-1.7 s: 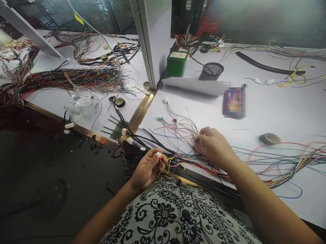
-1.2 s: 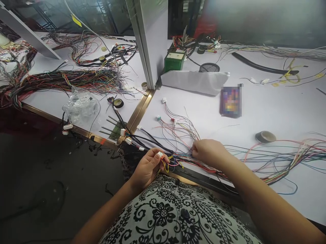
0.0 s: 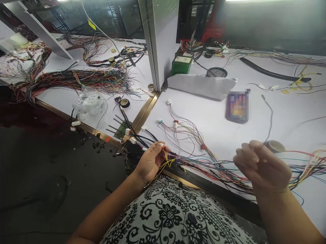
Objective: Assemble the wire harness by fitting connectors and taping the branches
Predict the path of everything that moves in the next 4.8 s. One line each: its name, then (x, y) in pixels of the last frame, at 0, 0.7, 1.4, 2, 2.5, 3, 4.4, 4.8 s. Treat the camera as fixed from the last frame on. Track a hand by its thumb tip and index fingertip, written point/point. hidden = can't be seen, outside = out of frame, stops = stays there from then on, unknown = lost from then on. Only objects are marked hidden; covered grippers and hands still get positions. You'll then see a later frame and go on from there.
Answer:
small white connector: (162, 145) (162, 147) (165, 149) (167, 150) (169, 152) (169, 153) (169, 154) (170, 156)
left hand: (161, 145)/(164, 145) (161, 149)/(163, 147) (164, 152)/(167, 147) (166, 152)/(168, 147) (169, 154)/(170, 149) (169, 154)/(171, 151) (168, 154)/(171, 153) (170, 156)/(172, 154)
right hand: (256, 145)/(257, 151) (178, 153)/(175, 152) (178, 154)/(177, 155) (178, 155)/(180, 157) (180, 157)/(180, 158) (177, 158)/(175, 158) (180, 157)/(180, 161) (178, 157)/(178, 160)

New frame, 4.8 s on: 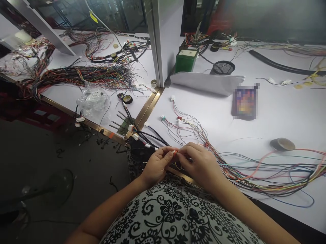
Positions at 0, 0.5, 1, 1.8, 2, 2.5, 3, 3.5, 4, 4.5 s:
small white connector: (173, 152) (170, 151) (161, 145) (162, 149) (160, 145) (160, 145) (166, 149) stops
left hand: (173, 153)/(175, 151) (170, 153)/(171, 147) (164, 150)/(166, 144) (166, 154)/(167, 148) (162, 148)/(164, 142) (160, 146)/(162, 144) (167, 152)/(168, 148) (167, 151)/(169, 150) (166, 150)/(168, 148) (169, 151)/(171, 150)
right hand: (181, 154)/(181, 157) (178, 154)/(178, 157) (169, 151)/(162, 150) (212, 139)/(216, 141) (214, 122)/(219, 119) (172, 152)/(167, 151) (174, 153)/(174, 155) (174, 153)/(175, 157) (178, 156)/(178, 158) (175, 155)/(175, 157)

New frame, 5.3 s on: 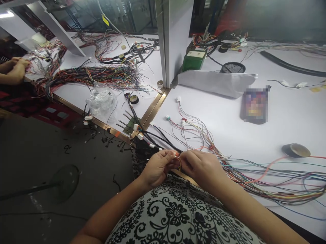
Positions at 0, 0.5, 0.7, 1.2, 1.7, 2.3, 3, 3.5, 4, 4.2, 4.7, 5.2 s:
multicolored wire harness: (223, 171) (224, 172) (224, 172) (224, 172) (223, 173) (224, 173) (223, 163) (223, 160) (222, 162) (223, 162) (222, 163) (216, 160)
small white connector: (175, 154) (177, 152) (176, 152) (177, 154) (177, 153) (178, 150) (166, 126) (168, 131) (165, 124) (165, 126) (162, 124) (156, 129)
left hand: (174, 152)/(178, 155) (176, 150)/(180, 154) (176, 151)/(179, 153) (177, 154)/(178, 151) (178, 153)/(179, 152) (178, 149)/(181, 150) (174, 127)/(167, 130) (175, 132)/(169, 134) (174, 124)/(169, 125) (174, 127)/(169, 127) (170, 124)/(167, 125) (163, 128)/(162, 133)
right hand: (182, 159)/(184, 162) (184, 158)/(183, 159) (188, 158)/(186, 160) (189, 159)/(187, 163) (187, 158)/(185, 161) (186, 156)/(184, 154) (190, 150)/(183, 145) (179, 145)/(175, 149) (181, 149)/(177, 145) (182, 148)/(180, 148) (185, 146)/(181, 140) (195, 134)/(193, 130)

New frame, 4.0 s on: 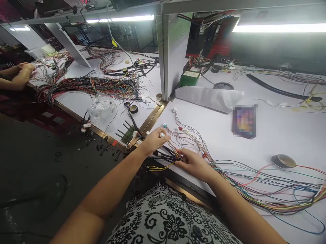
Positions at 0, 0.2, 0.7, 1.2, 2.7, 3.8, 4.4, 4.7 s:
multicolored wire harness: (216, 175) (217, 175) (216, 176) (211, 173) (211, 171) (209, 170) (211, 174) (211, 176)
small white connector: (162, 136) (163, 137) (160, 135) (154, 140) (160, 142) (153, 150) hidden hidden
left hand: (171, 136)/(166, 136) (171, 139)/(166, 138) (168, 136)/(165, 136) (161, 139)/(159, 144) (166, 142)/(170, 142) (153, 147)/(156, 153) (170, 186)/(174, 186) (169, 185)/(173, 187)
right hand: (177, 161)/(174, 156) (178, 159)/(176, 159) (182, 157)/(178, 151) (191, 146)/(189, 142) (170, 152)/(166, 148) (209, 165)/(204, 163) (187, 155)/(189, 157) (184, 159)/(185, 161)

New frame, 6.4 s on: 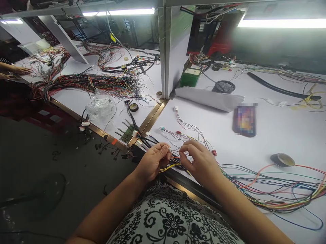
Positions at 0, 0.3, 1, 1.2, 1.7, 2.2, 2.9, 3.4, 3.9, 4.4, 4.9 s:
multicolored wire harness: (214, 178) (215, 178) (217, 178) (216, 176) (247, 179) (252, 164) (253, 180) (237, 166) (244, 166) (245, 166) (247, 165)
small white connector: (168, 148) (169, 148) (180, 147) (177, 146) (215, 138) (226, 130) (236, 141) (227, 131) (227, 130) (223, 128) hidden
left hand: (169, 146)/(169, 151) (170, 146)/(170, 151) (181, 144)/(179, 151) (178, 143)/(177, 148) (212, 135)/(209, 141) (221, 130)/(218, 136) (235, 130)/(230, 139) (225, 124)/(222, 130) (221, 121)/(219, 129) (215, 119)/(219, 129) (251, 127)/(237, 133)
right hand: (182, 152)/(181, 155) (182, 154)/(181, 157) (185, 150)/(184, 152) (181, 147)/(181, 149) (214, 142)/(210, 141) (224, 142)/(220, 140) (235, 143)/(231, 141) (224, 136)/(219, 136) (225, 134)/(219, 137) (222, 138)/(218, 135) (228, 139)/(224, 136)

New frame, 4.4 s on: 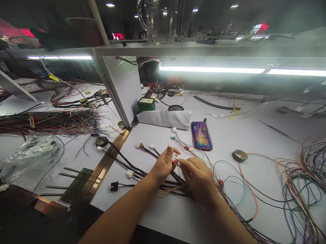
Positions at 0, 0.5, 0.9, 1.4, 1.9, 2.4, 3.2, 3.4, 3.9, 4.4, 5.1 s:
multicolored wire harness: (209, 197) (206, 198) (215, 205) (214, 207) (214, 203) (220, 207) (220, 212) (220, 210) (218, 207) (215, 205) (215, 205)
small white connector: (175, 157) hidden hidden hidden (180, 151) stops
black tape roll: (240, 156) (240, 156) (240, 156) (240, 156) (240, 156) (240, 156) (224, 168) (227, 172) (207, 169) (193, 165) (194, 164)
left hand: (170, 147)/(179, 155) (196, 152)/(190, 158) (203, 151)/(193, 157) (188, 139)/(181, 144) (178, 135)/(182, 144) (189, 165)/(190, 168) (188, 165)/(189, 167) (188, 165)/(189, 167) (190, 166)/(191, 168) (192, 169)/(195, 165) (194, 169)/(196, 167)
right hand: (182, 166)/(179, 163) (184, 168)/(182, 164) (189, 180)/(185, 168) (186, 174)/(181, 172) (185, 168)/(183, 175) (185, 168)/(182, 175) (222, 156)/(217, 153) (234, 160)/(231, 156) (215, 175)/(206, 172) (197, 171)/(192, 172) (199, 172)/(195, 173)

